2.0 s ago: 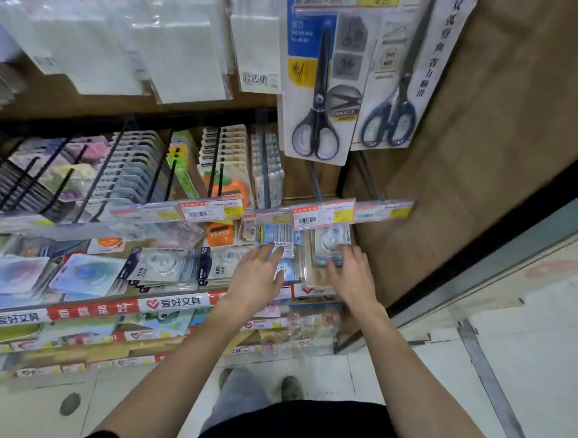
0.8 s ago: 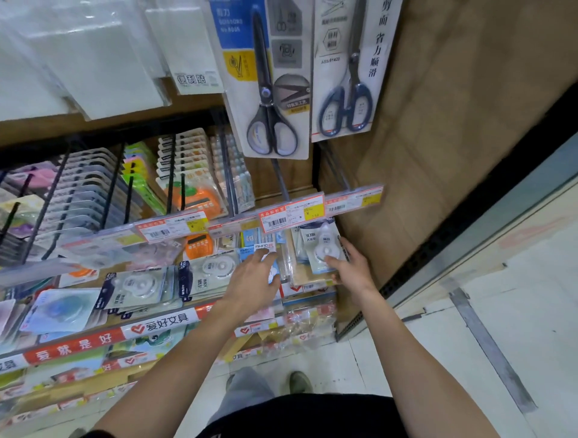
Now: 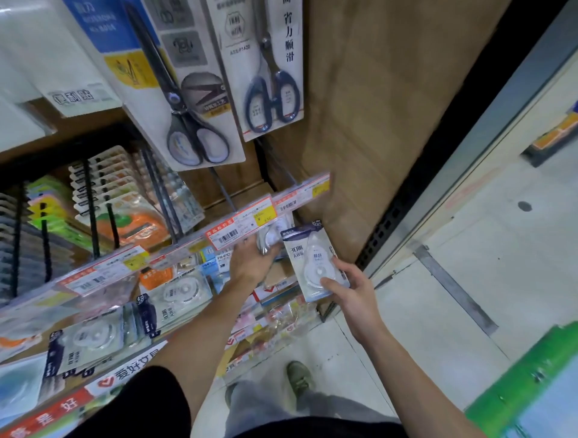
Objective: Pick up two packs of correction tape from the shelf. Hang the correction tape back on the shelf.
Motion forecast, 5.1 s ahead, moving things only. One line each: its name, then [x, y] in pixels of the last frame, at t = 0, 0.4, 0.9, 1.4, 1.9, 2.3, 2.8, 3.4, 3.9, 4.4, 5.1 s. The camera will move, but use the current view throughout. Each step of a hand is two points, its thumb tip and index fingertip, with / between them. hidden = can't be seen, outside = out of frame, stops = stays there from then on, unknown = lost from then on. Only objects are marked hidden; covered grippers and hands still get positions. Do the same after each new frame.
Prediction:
white correction tape pack with navy header: [314, 262] [313, 265] [312, 270] [267, 285] [133, 410] outside hidden hidden hidden hidden hidden
white correction tape pack with navy header: [275, 233] [276, 235] [270, 249] [227, 287] outside outside hidden hidden hidden hidden hidden
left hand: [281, 242]/[261, 233] [287, 248]/[270, 230] [272, 261]/[261, 234] [232, 303]/[219, 271] outside outside unknown
right hand: [320, 281]/[327, 265] [320, 284]/[327, 260] [317, 283]/[324, 266] [272, 296]/[277, 269] [145, 421]/[140, 379] outside outside unknown

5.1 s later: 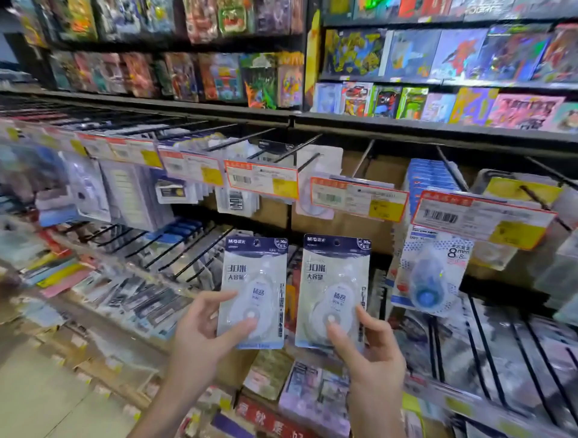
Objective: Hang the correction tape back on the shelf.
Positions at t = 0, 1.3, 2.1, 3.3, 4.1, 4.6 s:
white correction tape pack with navy header: [332, 293] [314, 243] [303, 244] [298, 241] [299, 246] [328, 234]
white correction tape pack with navy header: [254, 292] [266, 262] [269, 250] stops
left hand: [256, 322]/[241, 294] [259, 291]/[256, 264] [266, 278]/[257, 251] [259, 283]/[258, 254] stops
right hand: [329, 330]/[344, 317] [329, 276]/[360, 256] [322, 285]/[353, 267] [316, 280]/[343, 260] [316, 285]/[353, 272] [337, 267]/[362, 254]

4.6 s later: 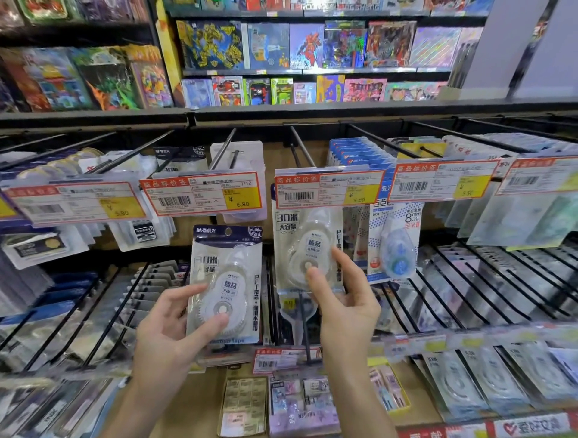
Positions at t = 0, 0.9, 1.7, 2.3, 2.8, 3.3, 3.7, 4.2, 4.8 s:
white correction tape pack with navy header: [308, 239] [292, 192] [292, 184] [305, 163] stops
white correction tape pack with navy header: [226, 284] [197, 294] [196, 323] [216, 349] [312, 322] [419, 371] [446, 353] [437, 288] [394, 276]
left hand: [225, 325]/[210, 291] [204, 331]/[189, 296] [200, 355]/[187, 314] [221, 394]/[208, 347] [292, 362]/[273, 320] [339, 360]/[316, 325] [344, 335]/[315, 295] [337, 271]/[312, 242] [323, 281]/[301, 249]
right hand: [311, 269]/[331, 246] [291, 212]/[304, 207] [294, 202]/[310, 191] [282, 271]/[290, 264] [362, 315]/[371, 314] [367, 334]/[381, 340] [370, 328]/[374, 334] [369, 331]/[371, 328] [378, 338]/[369, 315]

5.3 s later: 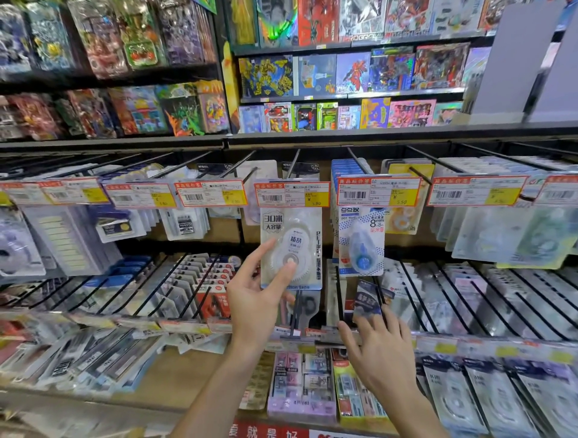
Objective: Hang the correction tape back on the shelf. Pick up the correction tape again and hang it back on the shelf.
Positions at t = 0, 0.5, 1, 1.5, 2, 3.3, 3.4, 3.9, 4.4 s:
white correction tape pack with navy header: [291, 242] [290, 243] [290, 231] [298, 214] [299, 202] [298, 202] [298, 202] [298, 202] hidden
left hand: [292, 264]/[276, 238] [291, 253]/[274, 234] [289, 262]/[270, 246] [297, 238]/[277, 225] [301, 221]/[282, 214] [320, 333]/[314, 320] [347, 362]/[340, 347] outside outside
right hand: [342, 320]/[356, 328] [343, 326]/[359, 337] [344, 321]/[361, 340] [344, 320]/[360, 342] [343, 319]/[359, 342] [358, 355]/[374, 326] [385, 386]/[401, 356] outside outside

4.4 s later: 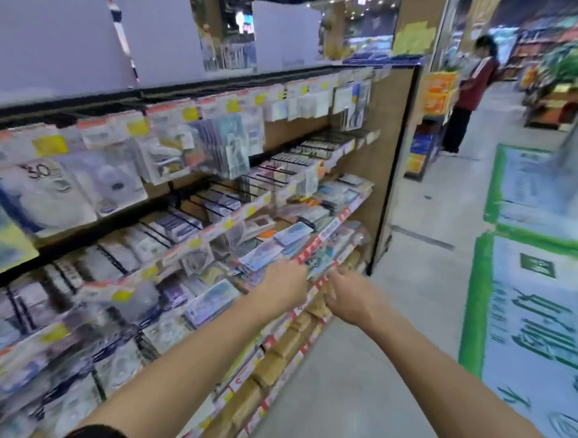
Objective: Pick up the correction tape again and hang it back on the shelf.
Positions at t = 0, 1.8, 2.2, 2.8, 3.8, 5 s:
white correction tape pack with navy header: hidden [359, 172] [359, 172] [356, 178] [373, 175] [383, 166]
left hand: [299, 279]/[297, 275] [374, 172]/[371, 172] [361, 174]/[358, 175] [354, 180]/[350, 181] [361, 175]/[352, 176] [366, 183]/[354, 187]
right hand: [325, 294]/[330, 282] [383, 171]/[382, 172] [373, 173]/[372, 174] [356, 177]/[354, 175] [377, 178]/[375, 175] [388, 169]/[383, 167]

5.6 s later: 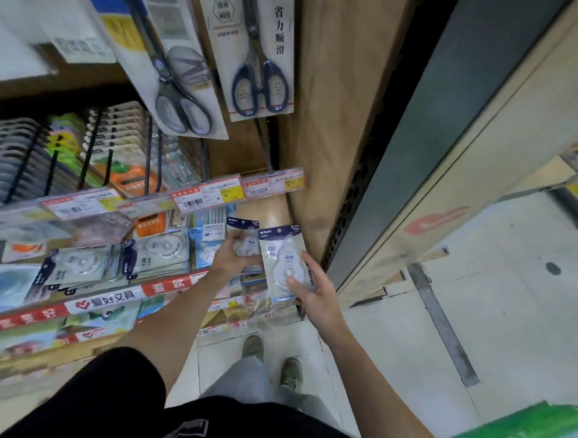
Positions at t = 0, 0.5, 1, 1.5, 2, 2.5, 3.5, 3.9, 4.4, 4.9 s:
white correction tape pack with navy header: [286, 263] [222, 282] [61, 394] outside outside hidden hidden hidden hidden hidden
white correction tape pack with navy header: [244, 240] [182, 282] outside outside outside hidden hidden hidden hidden hidden
left hand: [265, 261]/[246, 238] [202, 293]/[183, 267] outside outside outside unknown
right hand: [289, 282]/[300, 256] [228, 295]/[237, 268] [67, 412]/[82, 365] outside outside unknown

